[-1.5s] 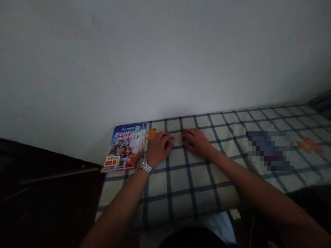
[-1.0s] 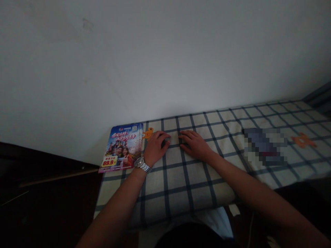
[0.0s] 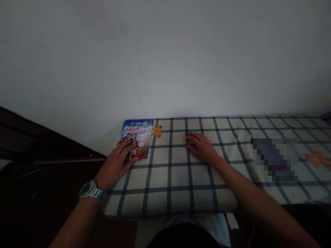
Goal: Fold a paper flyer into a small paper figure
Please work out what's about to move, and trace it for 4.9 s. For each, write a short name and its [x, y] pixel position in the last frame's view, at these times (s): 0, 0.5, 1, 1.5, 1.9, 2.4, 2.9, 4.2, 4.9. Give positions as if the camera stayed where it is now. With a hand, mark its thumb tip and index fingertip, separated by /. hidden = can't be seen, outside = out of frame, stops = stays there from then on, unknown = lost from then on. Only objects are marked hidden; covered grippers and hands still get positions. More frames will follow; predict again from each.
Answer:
colorful paper flyer: [133, 139] [131, 142] [133, 139] [132, 140] [158, 140] [178, 140] [180, 141] [180, 144] [183, 142]
left hand: [136, 158]/[137, 145] [138, 164]/[138, 149] [132, 157]/[134, 152] [131, 150]/[134, 145] [160, 153]/[162, 148] [187, 158]/[191, 155] [187, 163]/[189, 158] [174, 148]/[175, 136] [180, 167]/[181, 151]
right hand: [189, 146]/[186, 138] [189, 146]/[186, 138] [189, 147]/[185, 139] [188, 146]/[185, 138] [191, 141]/[189, 135] [196, 138]/[192, 132] [191, 146]/[186, 136] [192, 150]/[187, 141] [194, 152]/[189, 140]

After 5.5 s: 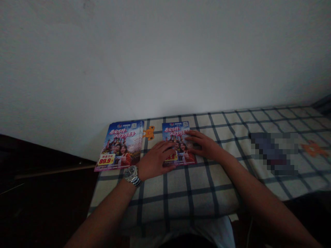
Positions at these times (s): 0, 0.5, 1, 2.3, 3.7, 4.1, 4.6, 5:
colorful paper flyer: [178, 143] [177, 141] [175, 142] [178, 147] [180, 150] stops
left hand: [175, 167]/[177, 155] [173, 156]/[175, 156] [171, 150]/[171, 150] [171, 150]/[172, 144] [171, 147]/[172, 140] [172, 147]/[171, 140] [169, 147]/[170, 140] [169, 146]/[169, 140]
right hand: [191, 151]/[185, 140] [193, 145]/[185, 141] [190, 151]/[186, 146] [188, 149]/[187, 145] [189, 144]/[187, 142] stops

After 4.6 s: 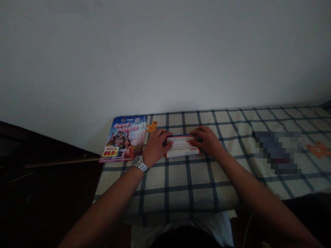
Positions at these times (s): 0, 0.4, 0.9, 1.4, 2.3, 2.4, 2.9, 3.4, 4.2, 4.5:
left hand: [171, 142]/[173, 135] [171, 142]/[171, 136] [171, 141]/[171, 137] [171, 141]/[171, 137] [171, 141]/[173, 136] [171, 141]/[175, 137] [173, 141]/[176, 140] [177, 147]/[179, 141] [179, 151]/[182, 143] [179, 150]/[182, 144]
right hand: [191, 141]/[190, 135] [191, 140]/[190, 135] [191, 139]/[191, 135] [191, 138]/[191, 135] [191, 138]/[191, 135] [191, 138]/[190, 135] [190, 139]/[189, 137] [191, 138]/[190, 138] [192, 137]/[189, 138] [188, 148]/[184, 144]

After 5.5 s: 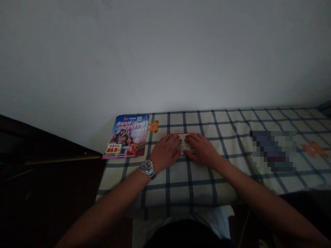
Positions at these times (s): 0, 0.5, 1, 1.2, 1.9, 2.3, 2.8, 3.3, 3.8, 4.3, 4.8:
left hand: [180, 150]/[182, 142] [180, 150]/[182, 142] [180, 152]/[182, 142] [181, 152]/[182, 142] [181, 152]/[182, 142] [181, 152]/[182, 141] [181, 152]/[182, 141] [182, 149]/[183, 138] [180, 150]/[183, 138] [174, 151]/[180, 136] [171, 151]/[176, 136]
right hand: [186, 151]/[184, 143] [184, 152]/[184, 143] [183, 153]/[184, 143] [184, 152]/[184, 143] [194, 153]/[186, 142] [198, 152]/[189, 142] [198, 152]/[189, 142] [189, 148]/[184, 138] stops

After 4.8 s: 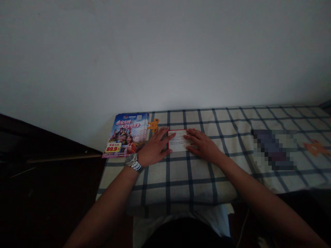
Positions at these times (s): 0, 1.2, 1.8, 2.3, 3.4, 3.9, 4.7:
colorful paper flyer: [180, 141] [180, 139] [179, 133] [178, 136] [178, 135] [178, 137] [179, 139]
left hand: [170, 150]/[176, 135] [173, 152]/[182, 148] [178, 151]/[183, 141] [177, 151]/[181, 143] [176, 148]/[179, 144] [175, 145]/[176, 142] [174, 144]/[175, 140]
right hand: [188, 147]/[184, 137] [190, 146]/[184, 137] [191, 146]/[185, 138] [192, 148]/[185, 141] [192, 146]/[187, 144] [192, 147]/[189, 145] [191, 146]/[191, 145]

